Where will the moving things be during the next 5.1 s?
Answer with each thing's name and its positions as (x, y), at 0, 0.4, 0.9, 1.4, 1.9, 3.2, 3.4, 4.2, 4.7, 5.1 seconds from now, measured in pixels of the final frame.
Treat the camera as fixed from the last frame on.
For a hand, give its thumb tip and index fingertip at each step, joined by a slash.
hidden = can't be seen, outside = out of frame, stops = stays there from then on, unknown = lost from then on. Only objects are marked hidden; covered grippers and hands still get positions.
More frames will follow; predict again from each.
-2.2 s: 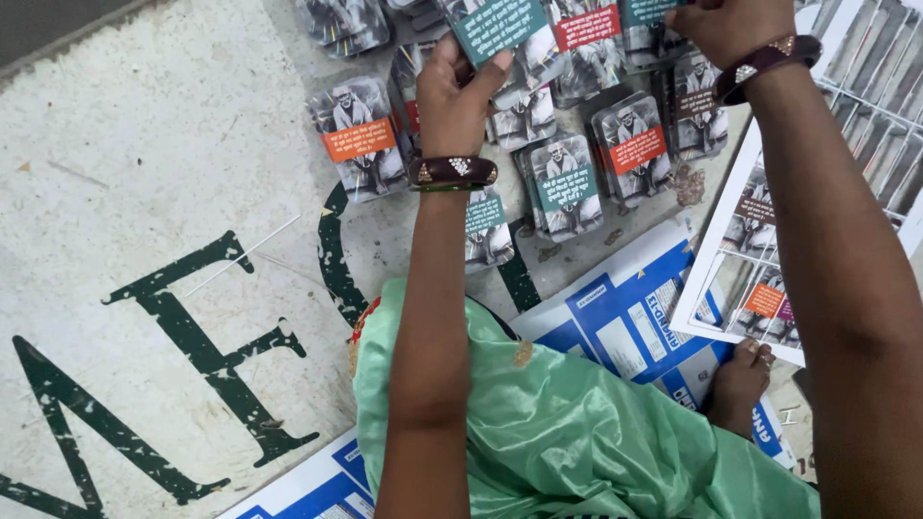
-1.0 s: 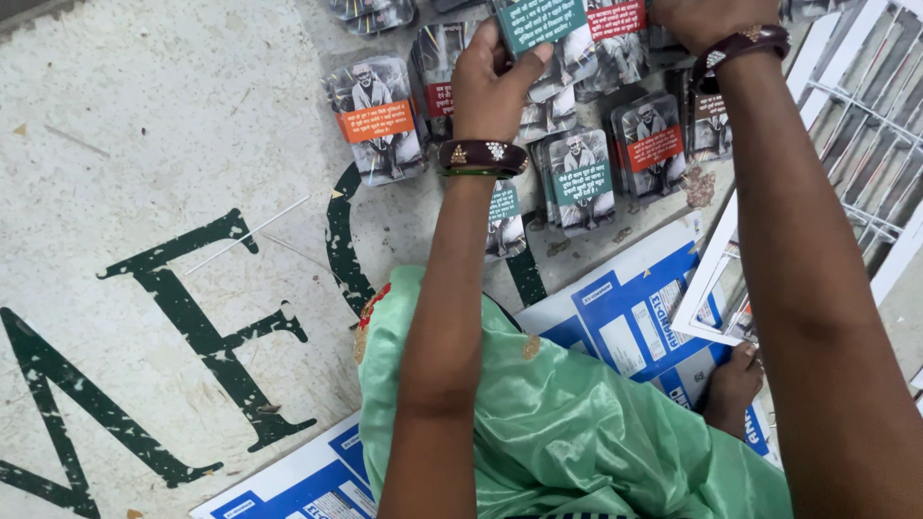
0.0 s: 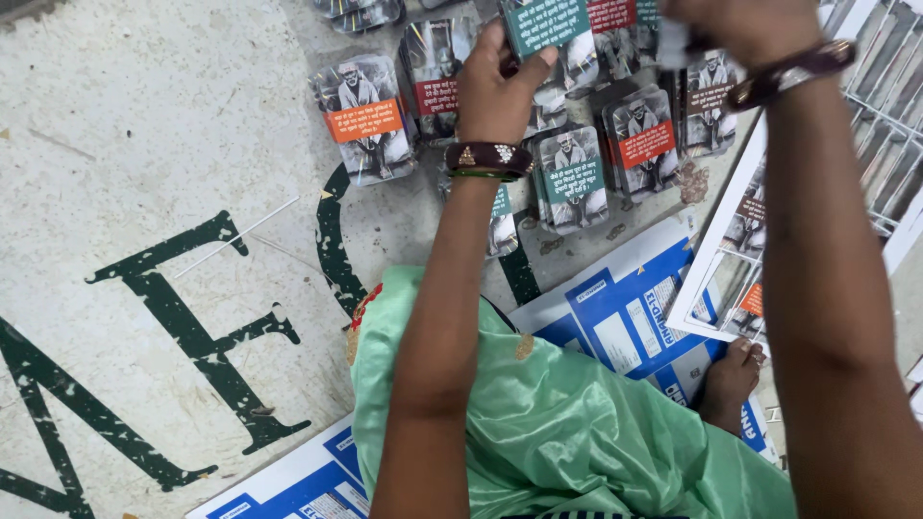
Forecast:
stack of teal-label cards: (549, 27) (565, 14) (554, 23) (517, 19) (511, 19) (539, 33) (542, 30) (623, 285) (629, 313) (629, 313)
stack of teal-label cards with colourful backs: (661, 11) (661, 11) (661, 11) (661, 11) (658, 16) (667, 23) (671, 19) (800, 202) (687, 219) (676, 211)
left hand: (549, 54)/(534, 26) (532, 39)/(532, 23) (547, 37)/(543, 43) (496, 27)/(479, 24) (483, 21)/(473, 10) (520, 36)/(513, 23) (526, 33)/(514, 20) (609, 281)/(604, 262) (689, 214)/(684, 148) (674, 179)/(679, 155)

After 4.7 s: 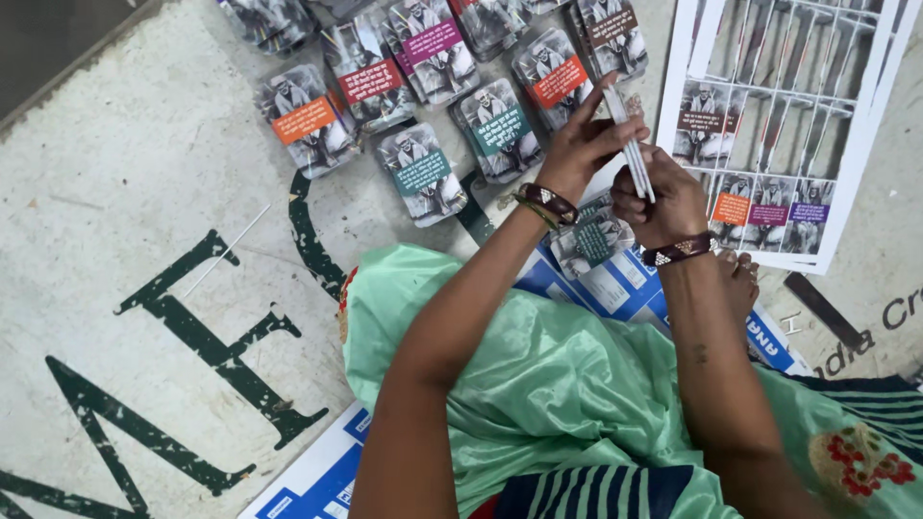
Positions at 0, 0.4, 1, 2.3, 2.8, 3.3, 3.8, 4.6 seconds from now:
stack of teal-label cards with colourful backs: (627, 140) (604, 130) (594, 150) (584, 149) (584, 144) (567, 126) (572, 127) (556, 109)
left hand: (625, 133)/(611, 78) (599, 104)/(608, 86) (574, 122)/(612, 107) (572, 122)/(610, 103) (569, 118)/(611, 107) (546, 97)/(593, 87) (554, 102)/(596, 83) (533, 86)/(582, 74)
right hand: (647, 158)/(638, 160) (598, 213)/(622, 113) (624, 199)/(617, 136) (598, 210)/(596, 144) (685, 144)/(680, 117) (693, 198)/(687, 181) (684, 161)/(690, 131) (666, 205)/(662, 201)

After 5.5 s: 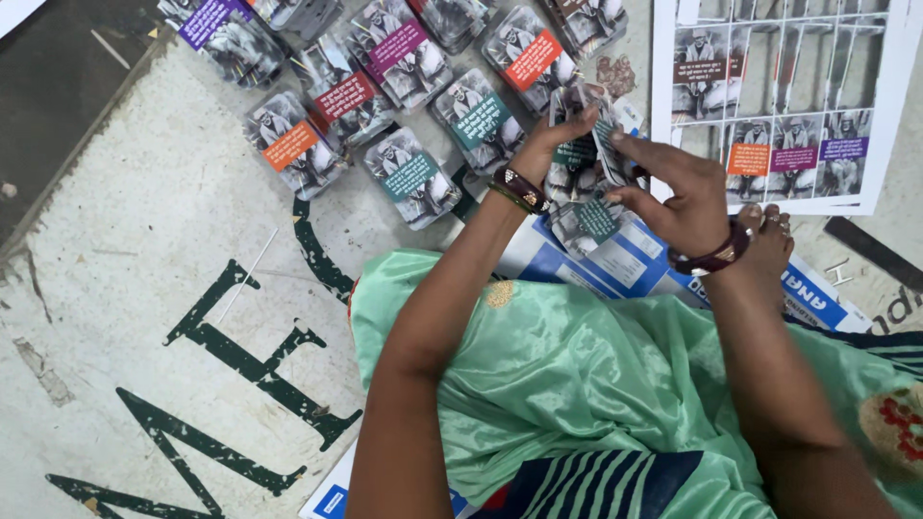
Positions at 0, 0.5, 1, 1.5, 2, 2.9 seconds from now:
stack of teal-label cards: (591, 222) (591, 222) (591, 222) (591, 222) (591, 222) (599, 203)
stack of teal-label cards with colourful backs: (580, 144) (570, 161) (571, 162) (567, 162) (586, 168) (538, 107)
left hand: (591, 112)/(601, 100) (583, 126)/(609, 116) (575, 131)/(609, 117) (579, 128)/(609, 114) (603, 132)/(628, 123) (485, 52)/(574, 53)
right hand: (608, 198)/(617, 141) (630, 193)/(612, 153) (616, 204)/(600, 165) (607, 212)/(596, 166) (637, 195)/(627, 156) (557, 253)/(558, 225)

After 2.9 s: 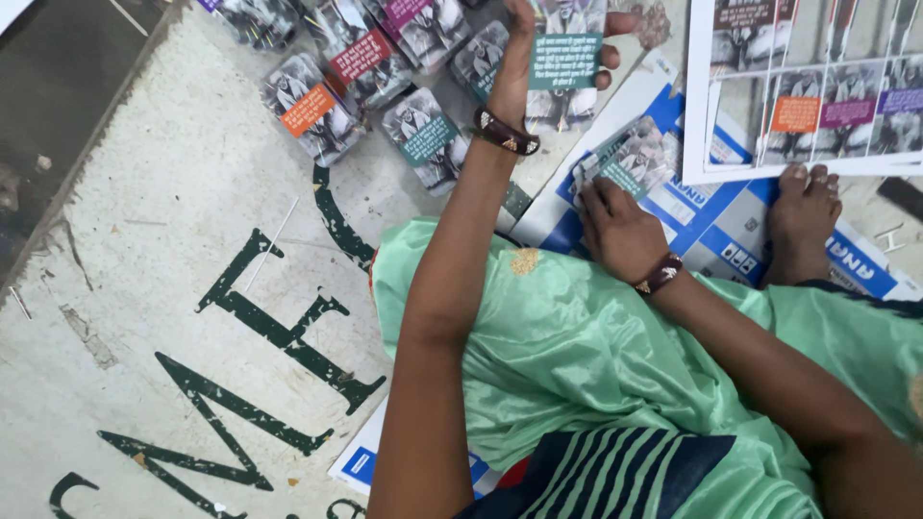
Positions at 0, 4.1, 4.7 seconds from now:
stack of teal-label cards with colourful backs: (565, 61) outside outside
left hand: (509, 1)/outside outside outside

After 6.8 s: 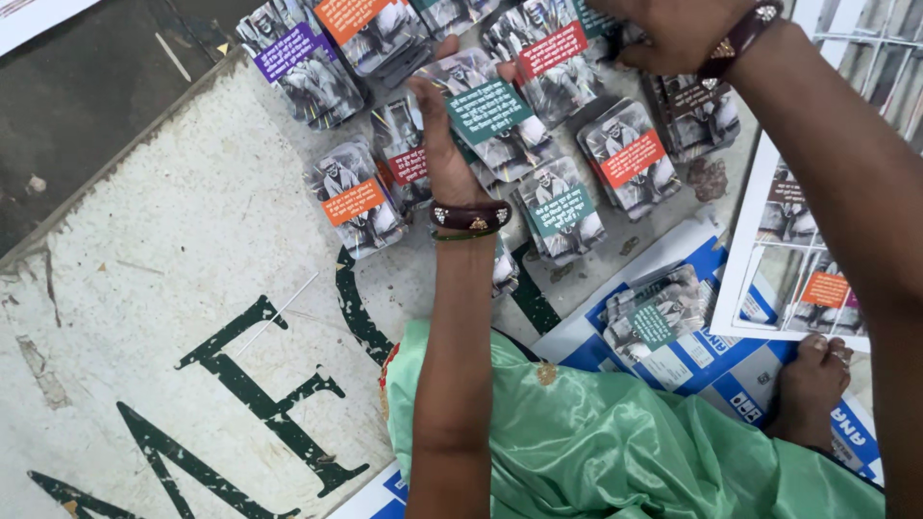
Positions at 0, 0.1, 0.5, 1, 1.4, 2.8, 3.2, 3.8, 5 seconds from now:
stack of teal-label cards: (656, 317) (656, 317) (656, 317) (656, 317) (656, 317) (656, 317) (656, 317) (656, 317) (679, 285)
stack of teal-label cards with colourful backs: (490, 114) (491, 114) (492, 114) (503, 114) (529, 131) hidden hidden hidden hidden
left hand: (412, 88)/(453, 38) (412, 87)/(455, 38) (413, 89)/(460, 40) (433, 82)/(472, 40) (475, 81)/(522, 36) (419, 85)/(411, 60) (393, 103)/(384, 75) (527, 143)/(522, 120) (654, 278)/(645, 234)

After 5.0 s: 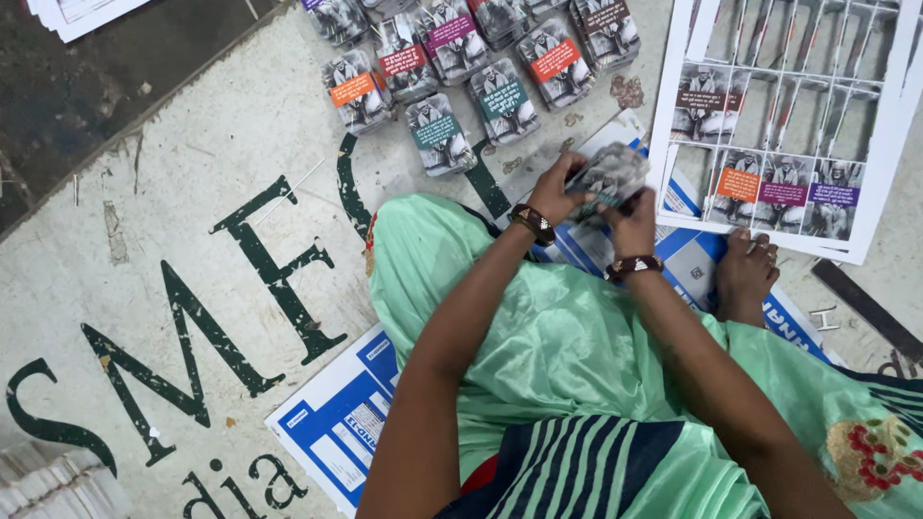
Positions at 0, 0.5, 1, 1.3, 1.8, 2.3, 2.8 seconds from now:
stack of teal-label cards: (607, 183) (619, 173) (617, 51) outside outside outside hidden
left hand: (598, 196)/(587, 156) (598, 191)/(604, 138) (609, 131)/(581, 108) (652, 156)/(644, 125) (668, 167)/(659, 146) (669, 153)/(662, 135) (634, 190)/(632, 176)
right hand: (595, 202)/(623, 174) (612, 189)/(643, 131) (619, 58)/(637, 18) outside outside outside (846, 256)/(850, 240)

